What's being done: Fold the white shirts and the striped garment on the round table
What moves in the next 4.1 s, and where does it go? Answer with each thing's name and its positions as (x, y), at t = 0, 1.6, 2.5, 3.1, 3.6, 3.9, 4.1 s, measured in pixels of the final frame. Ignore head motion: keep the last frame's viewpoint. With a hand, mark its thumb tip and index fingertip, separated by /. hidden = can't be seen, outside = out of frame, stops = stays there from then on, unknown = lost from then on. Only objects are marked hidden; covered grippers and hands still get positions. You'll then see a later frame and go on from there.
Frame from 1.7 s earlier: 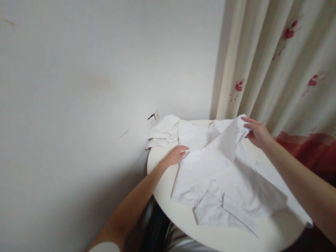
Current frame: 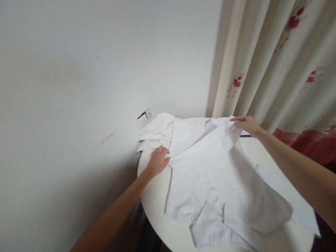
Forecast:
white button-up shirt: (219, 178) (218, 176) (212, 176) (215, 180) (217, 192) stops
left hand: (168, 158)/(170, 155) (169, 162)/(171, 159) (163, 161)/(165, 160) (187, 182)/(193, 170) (185, 201)/(192, 185) (186, 201)/(194, 186) (188, 205)/(199, 194)

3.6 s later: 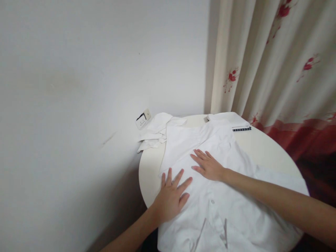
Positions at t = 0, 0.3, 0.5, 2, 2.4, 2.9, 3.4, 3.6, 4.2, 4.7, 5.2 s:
left hand: (185, 195)/(191, 180) (185, 195)/(192, 181) (187, 199)/(198, 188) (187, 204)/(191, 183) (186, 219)/(192, 194) (193, 198)/(199, 182) (195, 198)/(204, 184) (195, 196)/(204, 184) (195, 195)/(204, 184) (196, 195)/(204, 183) (192, 189)/(196, 172)
right hand: (195, 167)/(192, 155) (211, 149)/(210, 141) (215, 145)/(218, 138) (220, 144)/(221, 139) (226, 136)/(229, 132) (239, 131)/(236, 131) (294, 167)/(288, 163) (311, 184)/(298, 171) (310, 203)/(310, 206) outside (230, 141)/(226, 136)

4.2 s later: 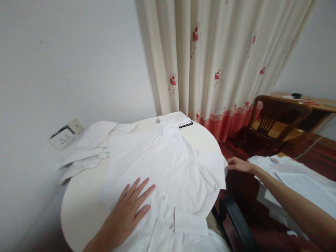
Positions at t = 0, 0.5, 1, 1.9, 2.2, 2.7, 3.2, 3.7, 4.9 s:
left hand: (147, 205)/(154, 188) (148, 205)/(155, 188) (142, 200)/(144, 180) (148, 162)/(152, 162) (125, 145)/(129, 150) (120, 155)/(120, 148) (126, 144)/(125, 140) (126, 146)/(128, 144) (204, 188)/(209, 174)
right hand: (226, 168)/(227, 169) (236, 135)/(239, 139) (169, 140)/(167, 136) (188, 144)/(188, 148) (188, 145)/(187, 150) (187, 147)/(187, 151) (191, 146)/(191, 149) (193, 148)/(191, 150) (219, 195)/(216, 193)

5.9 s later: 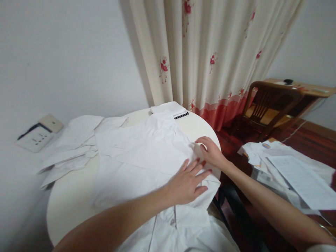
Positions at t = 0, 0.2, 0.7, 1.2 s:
white button-up shirt: (158, 181) (159, 181) (160, 184) (164, 182)
left hand: (208, 191)/(211, 173) (208, 203)/(217, 184) (176, 151)/(181, 146) (117, 147)/(117, 141)
right hand: (201, 147)/(195, 145) (188, 145)/(183, 142) (187, 144)/(187, 145) (190, 140)/(190, 144)

